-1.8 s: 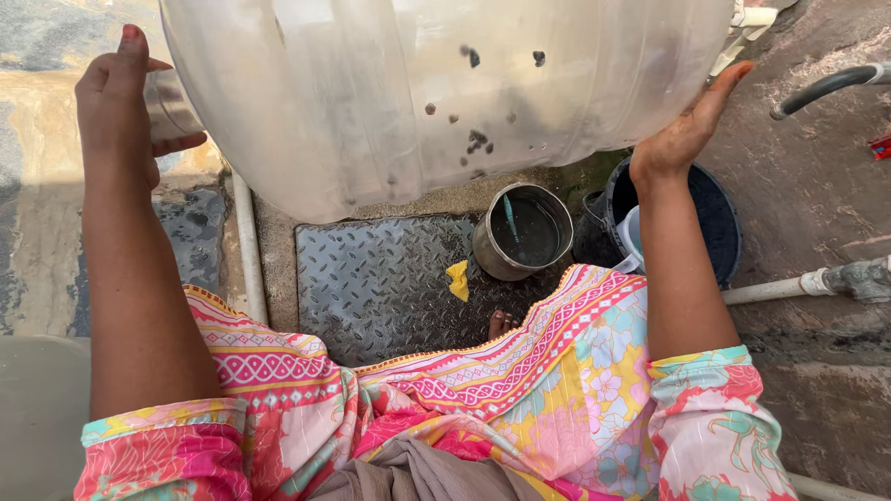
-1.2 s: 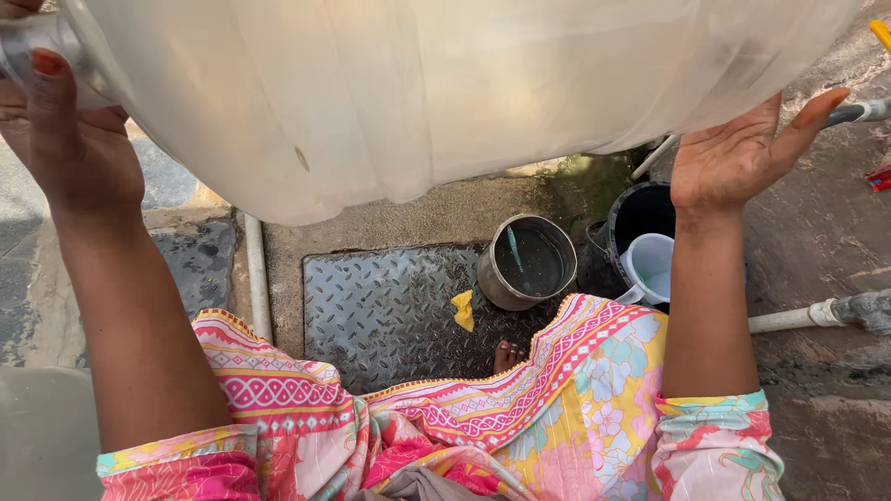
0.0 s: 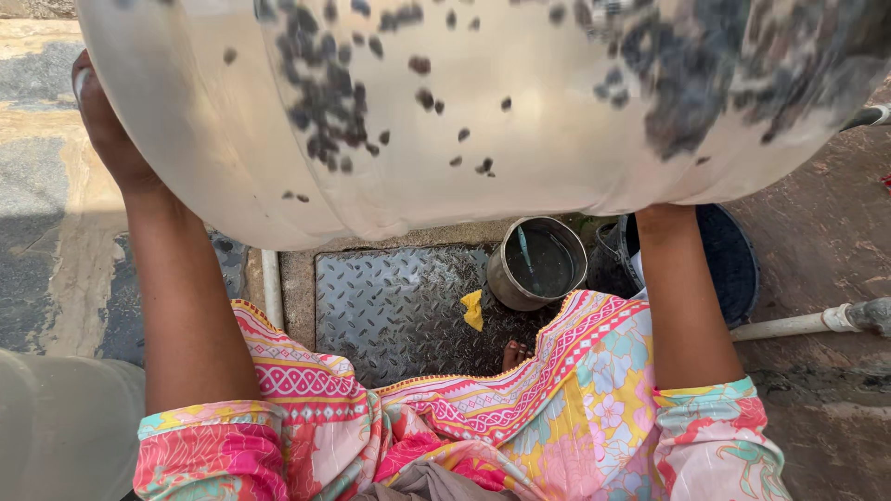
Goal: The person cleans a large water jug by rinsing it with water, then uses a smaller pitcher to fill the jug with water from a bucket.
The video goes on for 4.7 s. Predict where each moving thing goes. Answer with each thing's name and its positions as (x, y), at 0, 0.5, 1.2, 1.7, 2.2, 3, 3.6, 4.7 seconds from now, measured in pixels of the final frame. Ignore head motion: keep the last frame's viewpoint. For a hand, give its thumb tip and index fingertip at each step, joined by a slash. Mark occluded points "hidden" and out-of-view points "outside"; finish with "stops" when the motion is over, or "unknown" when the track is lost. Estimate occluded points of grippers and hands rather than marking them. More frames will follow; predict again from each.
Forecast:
large clear plastic water jug with blue lettering: (466, 97) (448, 177) (466, 108) (454, 194) (458, 115) (434, 81) (451, 149) (433, 198)
left hand: (92, 84)/(150, 61) (245, 120)/(241, 178) (152, 73)/(113, 60) (267, 139)/(250, 175) (99, 84)/(147, 78) (94, 88)/(92, 36) (216, 117)/(212, 147) (238, 137)/(235, 173)
right hand: (726, 104)/(675, 62) (618, 136)/(619, 146) (751, 115)/(723, 80) (595, 143)/(592, 152) (704, 119)/(667, 87) (755, 116)/(713, 63) (665, 109)/(650, 104) (569, 155)/(569, 165)

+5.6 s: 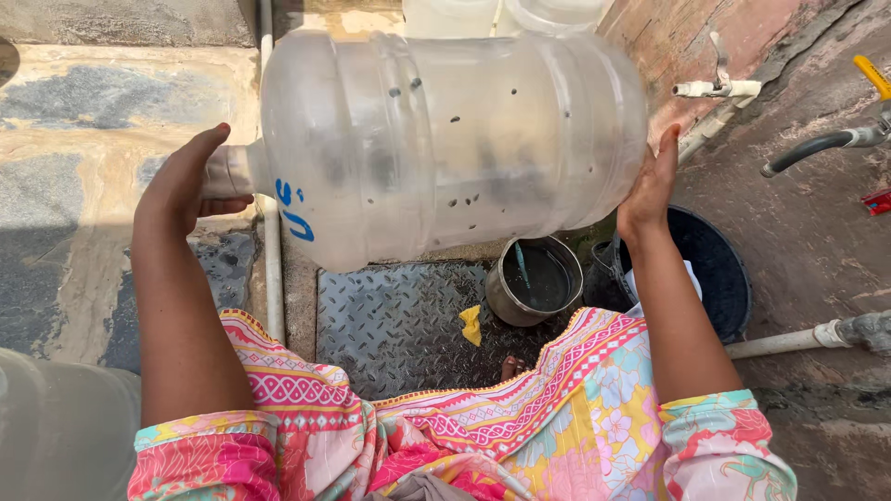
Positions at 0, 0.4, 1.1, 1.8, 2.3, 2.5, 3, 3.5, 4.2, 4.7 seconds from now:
large clear plastic water jug with blue lettering: (445, 146) (448, 153) (386, 130) (379, 238) (377, 172) (405, 97) (386, 229) (383, 83) (367, 105) (402, 121)
left hand: (221, 128)/(229, 149) (216, 126)/(218, 141) (61, 101)/(11, 65) (447, 191)/(432, 127) (219, 105)/(218, 120) (76, 104)/(107, 81) (261, 158)/(227, 166) (233, 122)/(113, 7) (106, 99)/(135, 63) (253, 104)/(223, 100)
right hand: (670, 135)/(620, 120) (636, 144)/(627, 132) (604, 168)/(556, 177) (428, 224)/(446, 169) (412, 136)/(438, 92) (709, 21)/outside (558, 216)/(550, 247) (628, 123)/(609, 108) (626, 116)/(609, 114) (617, 129)/(594, 137)

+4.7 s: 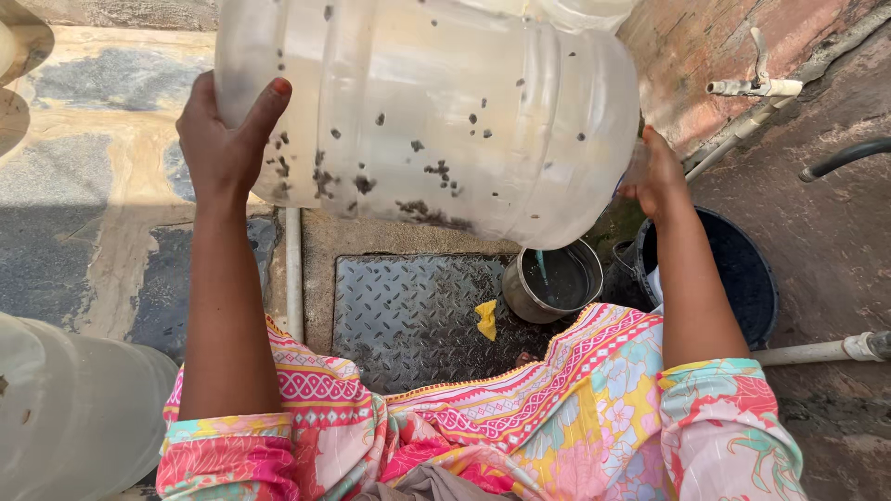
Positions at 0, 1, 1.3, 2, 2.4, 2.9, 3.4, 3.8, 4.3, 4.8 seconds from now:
large clear plastic water jug with blue lettering: (429, 114) (425, 96) (444, 166) (439, 161) (447, 84) (451, 112) (431, 102) (434, 122) (426, 184) (451, 110)
left hand: (282, 95)/(251, 88) (256, 22)/(236, 20) (305, 97)/(286, 137) (322, 116)/(285, 126) (184, 66)/(178, 9) (262, 62)/(267, 51) (155, 78)/(197, 55) (259, 96)/(256, 71) (311, 122)/(281, 149) (189, 171)/(144, 54)
right hand: (651, 129)/(624, 136) (655, 106)/(620, 124) (635, 145)/(626, 161) (644, 151)/(621, 179) (732, 112)/(691, 105) (680, 127)/(658, 129) (718, 114)/(687, 94) (692, 125)/(649, 130) (622, 189)/(600, 224) (767, 112)/(722, 87)

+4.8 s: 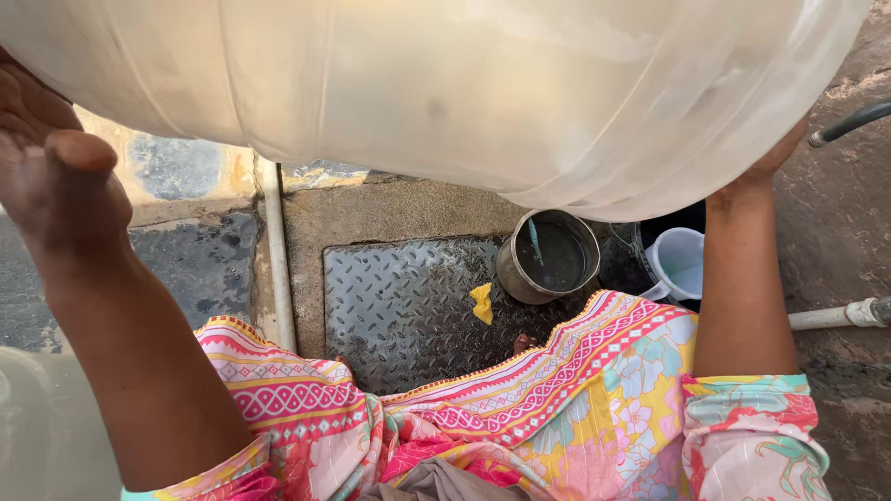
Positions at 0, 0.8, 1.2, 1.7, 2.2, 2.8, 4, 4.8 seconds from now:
large clear plastic water jug with blue lettering: (439, 81) (424, 53) (419, 70) (428, 53) (443, 103) (440, 34) (433, 37) (396, 54)
left hand: (113, 168)/(35, 13) (51, 30)/(88, 16) (175, 28)/(174, 12) (27, 60)/outside (274, 61)/(262, 71) (95, 110)/outside (225, 119)/outside (172, 97)/outside
right hand: (790, 77)/(741, 48) (743, 71)/(719, 58) (699, 71)/(645, 82) (747, 66)/(714, 55) (659, 116)/(629, 142) (802, 55)/(767, 29) (729, 59)/(669, 58) (707, 63)/(682, 45)

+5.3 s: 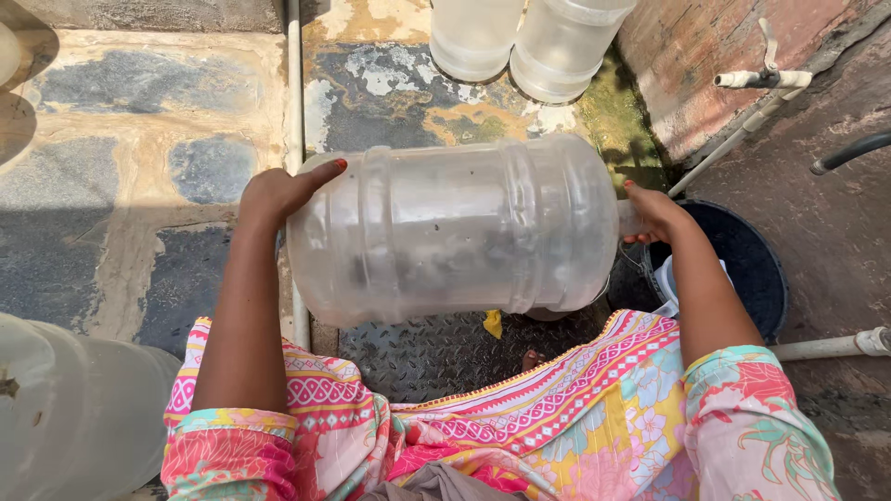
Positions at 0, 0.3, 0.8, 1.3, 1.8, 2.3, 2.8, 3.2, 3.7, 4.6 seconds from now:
large clear plastic water jug with blue lettering: (452, 230) (470, 90) (452, 193) (459, 94) (455, 185) (439, 81) (433, 200) (429, 87) (435, 141) (428, 105)
left hand: (343, 169)/(302, 197) (108, 93)/(163, 64) (329, 138)/(303, 169) (138, 131)/(196, 66) (333, 136)/(309, 170) (192, 116)/(174, 39) (327, 146)/(283, 174) (189, 136)/(133, 46) (300, 116)/(272, 124) (272, 139)/(214, 83)
right hand: (628, 179)/(619, 204) (781, 83)/(741, 74) (640, 159)/(611, 211) (750, 111)/(717, 89) (648, 172)/(626, 210) (763, 95)/(724, 72) (615, 168)/(603, 205) (754, 85)/(716, 63) (647, 127)/(624, 151) (695, 104)/(643, 127)

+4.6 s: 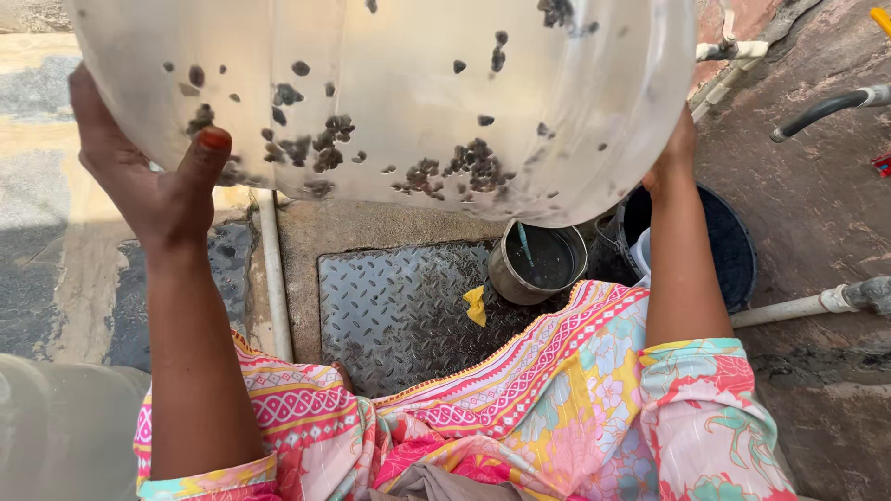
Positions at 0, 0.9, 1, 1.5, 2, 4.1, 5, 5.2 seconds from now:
large clear plastic water jug with blue lettering: (390, 97) (409, 95) (409, 105) (357, 80) (388, 140) (699, 87) (639, 125) (643, 127)
left hand: (215, 144)/(144, 82) (241, 167)/(133, 62) (256, 118)/(211, 88) (53, 138)/(74, 63) (236, 126)/(213, 137) (499, 112)/outside (583, 229)/(542, 166) (577, 231)/(545, 174)
right hand: (663, 86)/(613, 111) (704, 80)/(650, 79) (656, 107)/(616, 125) (684, 83)/(650, 65) (611, 130)/(581, 159) (589, 209)/(566, 181) (619, 186)/(596, 158) (604, 188)/(583, 163)

